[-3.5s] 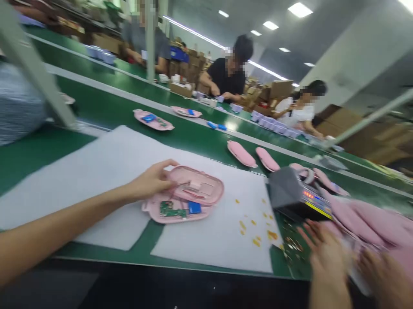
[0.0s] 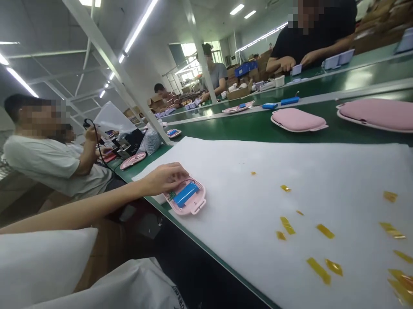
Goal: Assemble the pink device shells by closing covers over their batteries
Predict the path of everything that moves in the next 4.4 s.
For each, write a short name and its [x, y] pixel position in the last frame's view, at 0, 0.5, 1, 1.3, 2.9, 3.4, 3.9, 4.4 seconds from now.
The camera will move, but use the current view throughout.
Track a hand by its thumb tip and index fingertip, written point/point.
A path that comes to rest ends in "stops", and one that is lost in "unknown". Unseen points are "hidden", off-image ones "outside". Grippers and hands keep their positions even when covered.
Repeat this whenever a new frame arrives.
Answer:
pink shell base with battery: [185, 195] [186, 194] [179, 185] stops
pink shell cover: hidden hidden [223, 178] [211, 166] hidden hidden [207, 169] [210, 165]
left hand: [187, 179]/[189, 177] [173, 185]/[179, 180] [150, 162]/[158, 162] [149, 162]/[151, 163] unknown

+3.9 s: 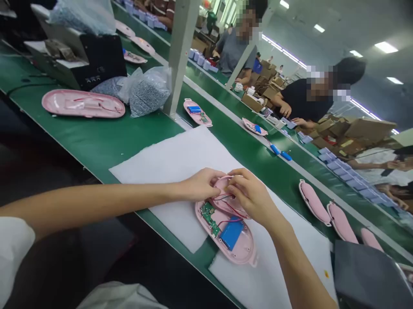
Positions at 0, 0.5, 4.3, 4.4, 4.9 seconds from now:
pink shell cover: [230, 197] [233, 194] [296, 187] stops
pink shell base with battery: [197, 112] [197, 112] [223, 240] [225, 243] [225, 243]
pink shell cover: hidden hidden [302, 302] [280, 252] [264, 232]
left hand: [219, 195]/[230, 191] [218, 195]/[226, 193] [251, 223]/[243, 220] [251, 223]/[247, 219] [239, 213]/[234, 190]
right hand: [233, 184]/[229, 191] [228, 185]/[228, 190] outside/[331, 308] [297, 274]/[308, 261] [271, 242]/[289, 231]

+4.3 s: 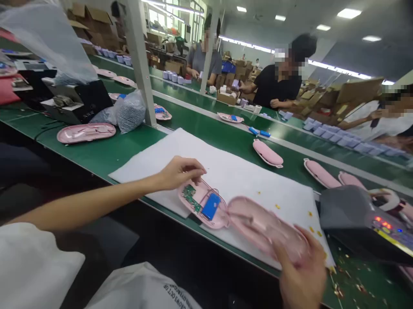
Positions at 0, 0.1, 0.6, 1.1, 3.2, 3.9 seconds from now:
pink shell cover: [268, 230] [236, 194] [206, 176] [196, 175] [221, 170] [194, 166]
left hand: [205, 174]/[204, 177] [202, 173]/[205, 175] [192, 168]/[192, 157] [192, 171]/[192, 167] [214, 171]/[213, 169] [198, 167]/[201, 171]
right hand: [277, 236]/[291, 228] [249, 203]/[262, 196] [222, 184]/[238, 176] [199, 167]/[205, 157] [369, 232]/[357, 232] [203, 164]/[204, 169]

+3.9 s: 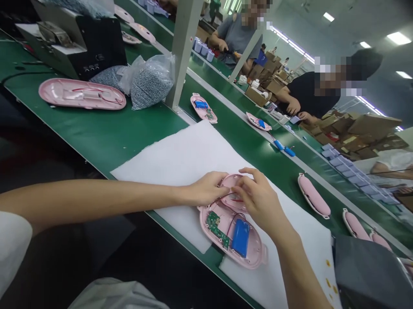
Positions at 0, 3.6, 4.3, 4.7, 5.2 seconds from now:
pink shell cover: [236, 192] [296, 180] stops
pink shell base with battery: [203, 108] [234, 237] [229, 232] stops
pink shell cover: hidden [302, 283] [282, 200] [281, 223] [243, 207]
left hand: [235, 189]/[234, 194] [230, 254]/[231, 258] [237, 204]/[236, 206] [243, 206]/[242, 205] [239, 202]/[233, 187]
right hand: [240, 186]/[238, 191] [294, 236]/[289, 223] [292, 207]/[289, 202] [271, 231]/[284, 213] [246, 200]/[249, 194]

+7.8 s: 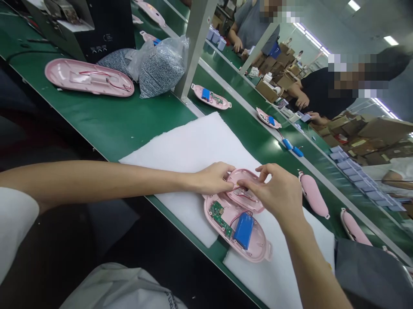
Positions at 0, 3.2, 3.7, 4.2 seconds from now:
pink shell cover: [245, 191] [298, 174] stops
pink shell base with battery: [211, 97] [244, 208] [244, 213] [244, 213]
pink shell cover: hidden hidden [287, 228] [263, 194]
left hand: [233, 188]/[239, 188] [256, 191]/[248, 190] [249, 177]/[247, 180] [258, 185]/[255, 185]

